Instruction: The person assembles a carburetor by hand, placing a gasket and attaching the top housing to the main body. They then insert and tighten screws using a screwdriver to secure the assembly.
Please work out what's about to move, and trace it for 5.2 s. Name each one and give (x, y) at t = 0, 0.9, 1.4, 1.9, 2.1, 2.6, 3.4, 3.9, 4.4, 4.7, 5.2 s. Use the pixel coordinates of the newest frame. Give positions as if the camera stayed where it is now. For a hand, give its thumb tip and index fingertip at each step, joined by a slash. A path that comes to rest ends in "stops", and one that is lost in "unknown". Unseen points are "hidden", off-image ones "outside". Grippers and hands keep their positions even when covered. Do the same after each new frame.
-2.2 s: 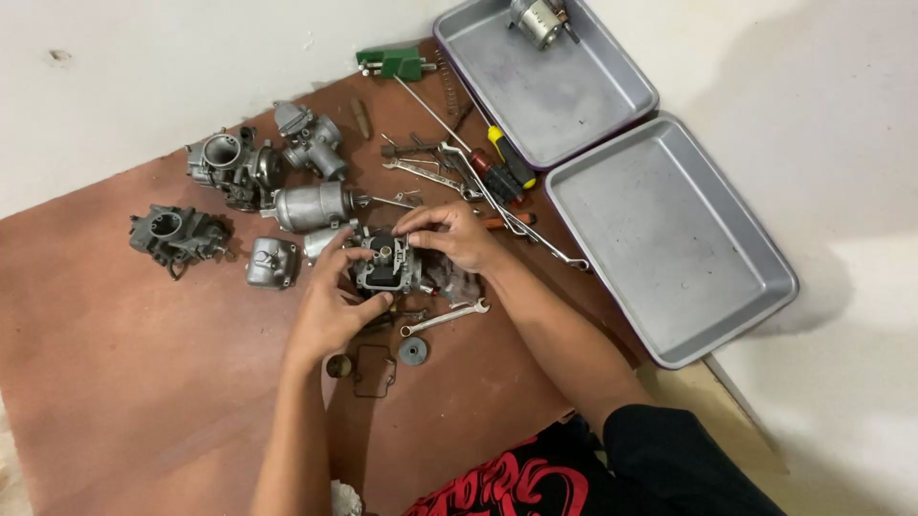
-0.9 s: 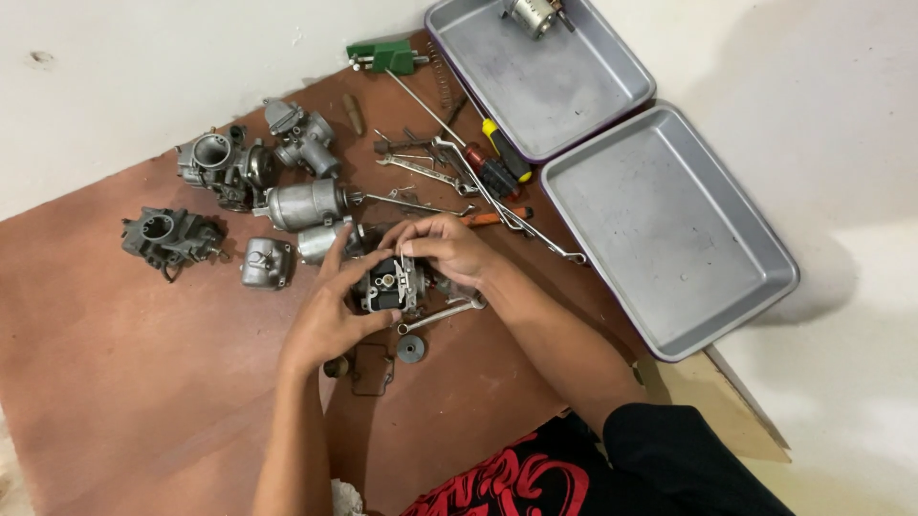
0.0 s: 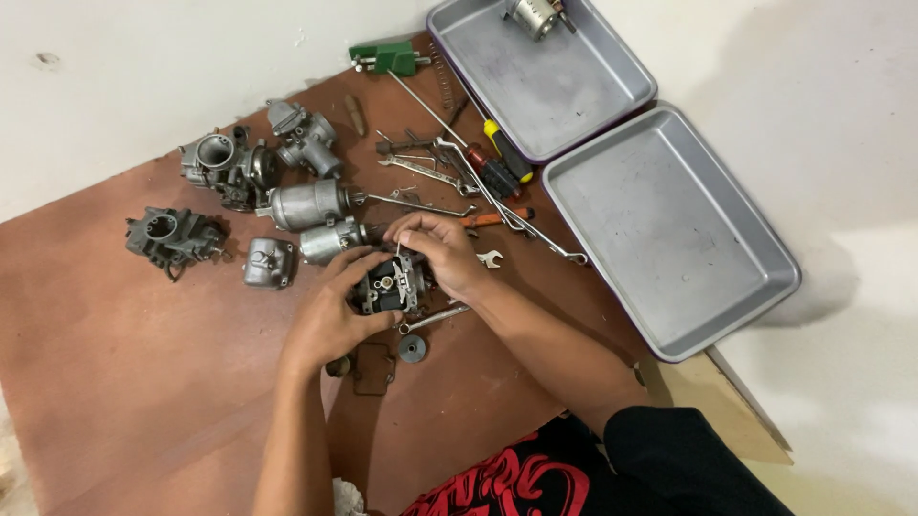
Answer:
left hand: (392, 320)/(390, 258) (393, 322)/(385, 258) (392, 322)/(385, 259) (387, 323)/(385, 263) (389, 325)/(386, 264) (391, 326)/(387, 264) (396, 323)/(385, 264) (392, 322)/(381, 261) (394, 322)/(382, 262) (399, 329)/(370, 242) (393, 326)/(368, 248)
right hand: (398, 237)/(395, 239) (403, 245)/(400, 252) (401, 251)/(397, 256) (402, 252)/(399, 258) (401, 254)/(398, 261) (401, 260)/(397, 266) (398, 260)/(392, 251) (403, 305)/(395, 261) (402, 301)/(401, 273) (405, 299)/(401, 269) (405, 304)/(399, 263)

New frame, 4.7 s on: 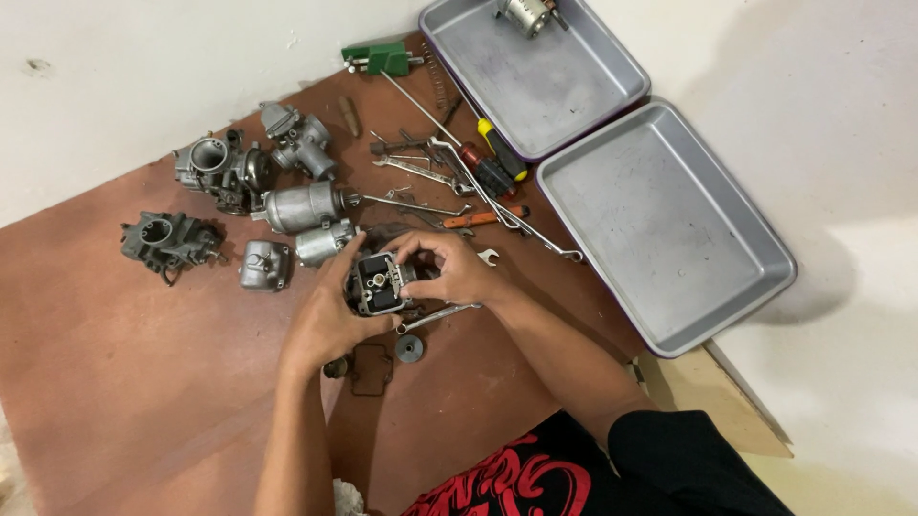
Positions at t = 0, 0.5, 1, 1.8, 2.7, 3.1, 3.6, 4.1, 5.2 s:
carburetor body with black float: (382, 282) (380, 281) (381, 281) (383, 280) (365, 272) (340, 294) (348, 295) (352, 286) (356, 296)
left hand: (395, 326)/(365, 240) (389, 323)/(363, 246) (389, 325)/(365, 250) (390, 324)/(363, 248) (329, 284)/(309, 237) (284, 272)/(304, 252) (296, 270)/(321, 264) (301, 266)/(325, 267) (299, 257)/(326, 275)
right hand: (400, 296)/(396, 266) (401, 301)/(394, 260) (400, 303)/(388, 254) (396, 311)/(379, 243) (380, 310)/(363, 217) (358, 325)/(335, 248) (378, 316)/(346, 259) (382, 301)/(354, 244) (384, 336)/(357, 246)

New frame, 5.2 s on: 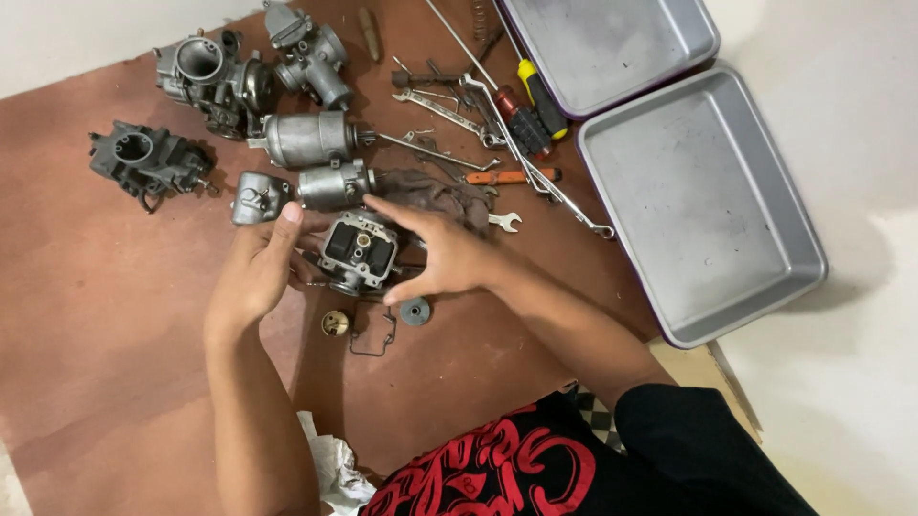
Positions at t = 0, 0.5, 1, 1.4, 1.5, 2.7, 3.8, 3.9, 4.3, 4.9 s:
left hand: (296, 203)/(324, 223) (284, 204)/(320, 221) (291, 208)/(328, 228) (296, 208)/(334, 238) (295, 211)/(332, 238) (293, 205)/(329, 242) (298, 205)/(309, 269) (302, 206)/(312, 269) (339, 242)/(314, 263) (340, 238)/(316, 257)
right hand: (387, 300)/(363, 196) (357, 293)/(368, 196) (367, 289)/(372, 205) (365, 291)/(365, 207) (366, 291)/(365, 206) (372, 289)/(357, 208) (374, 276)/(352, 196) (377, 274)/(357, 197) (383, 270)/(363, 198) (397, 324)/(396, 313)

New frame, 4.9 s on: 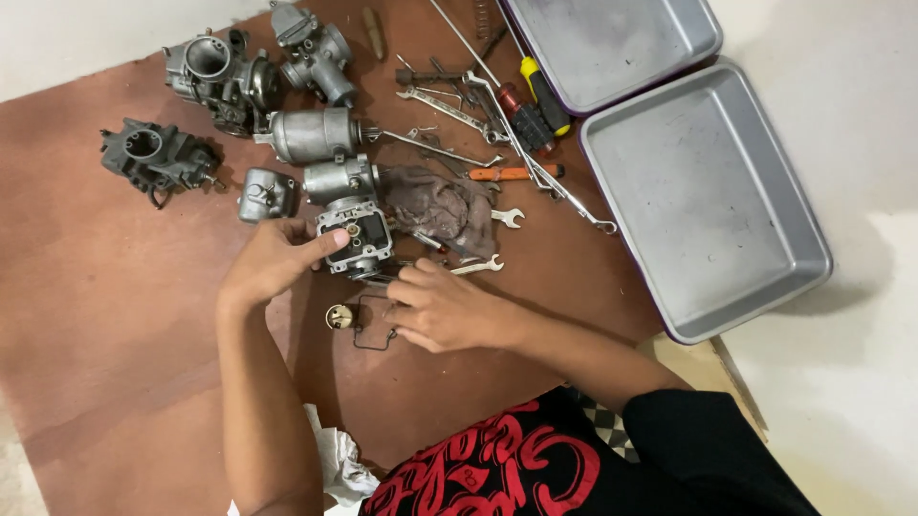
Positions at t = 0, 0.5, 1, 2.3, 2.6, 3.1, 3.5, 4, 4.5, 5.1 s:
thin black gasket: (374, 322) (371, 322) (372, 323) (365, 321) (361, 242) (350, 239) (347, 244) (348, 249) (350, 249) (357, 245)
left hand: (343, 239)/(319, 258) (345, 238)/(318, 258) (334, 223)/(317, 265) (308, 198)/(316, 255) (308, 199)/(315, 254) (310, 199)/(318, 254) stops
right hand: (398, 324)/(397, 313) (395, 325)/(402, 323) (391, 330)/(397, 330) (391, 321)/(384, 322) (392, 231)/(385, 232) (373, 205)/(366, 209) (367, 205)/(354, 207) (382, 225)/(357, 215) (363, 216)/(352, 216) (368, 221)/(357, 219)

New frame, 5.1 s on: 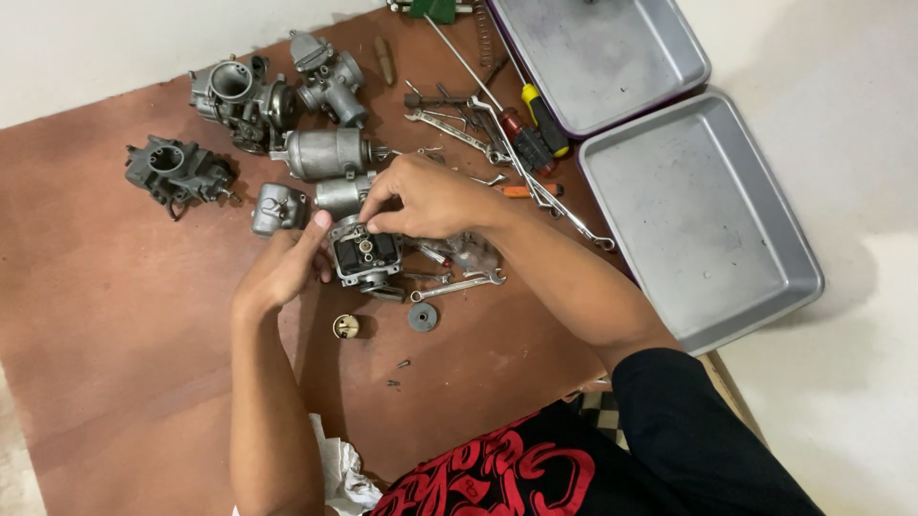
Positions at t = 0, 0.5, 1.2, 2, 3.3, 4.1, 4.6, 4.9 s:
carburetor body with black float: (366, 254) (366, 255) (364, 255) (355, 249) stops
silver float bowl housing: (280, 209) (280, 209) (280, 209) (280, 209) (270, 213) (315, 160) (374, 172) (380, 175)
left hand: (323, 213)/(327, 271) (325, 213)/(329, 270) (321, 213)/(326, 274) (316, 215)/(321, 261) (288, 209)/(299, 203) (321, 207)/(320, 241) (305, 208)/(310, 236) (307, 210)/(319, 254)
right hand: (375, 231)/(364, 230) (371, 233)/(359, 224) (399, 242)/(378, 212) (382, 286)/(374, 208) (288, 210)/(256, 203) (331, 124)/(294, 109) (414, 158)/(349, 121) (424, 168)/(360, 126)

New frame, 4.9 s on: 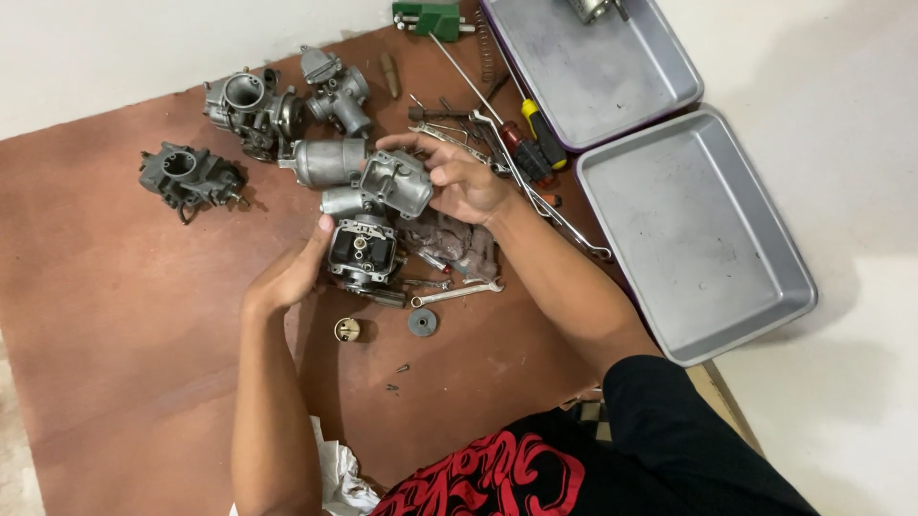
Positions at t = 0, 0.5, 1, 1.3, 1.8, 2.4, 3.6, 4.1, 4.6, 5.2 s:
silver float bowl housing: (396, 183) (392, 191) (387, 195) (395, 176) (397, 168) (400, 171) (369, 224) (371, 239) (369, 247) (368, 250)
left hand: (323, 218)/(331, 262) (325, 216)/(330, 247) (327, 216)/(327, 247) (326, 210)/(327, 241) (326, 212)/(329, 241) (332, 213)/(333, 249) (327, 204)/(335, 239) (319, 210)/(337, 203) (326, 210)/(335, 219) (319, 210)/(334, 208)
right hand: (438, 177)/(378, 139) (434, 188)/(377, 151) (434, 209)/(372, 157) (430, 205)/(372, 136) (428, 155)/(387, 129) (439, 143)/(394, 133) (410, 231)/(332, 172) (401, 234)/(318, 199) (400, 246)/(315, 221) (407, 243)/(320, 234)

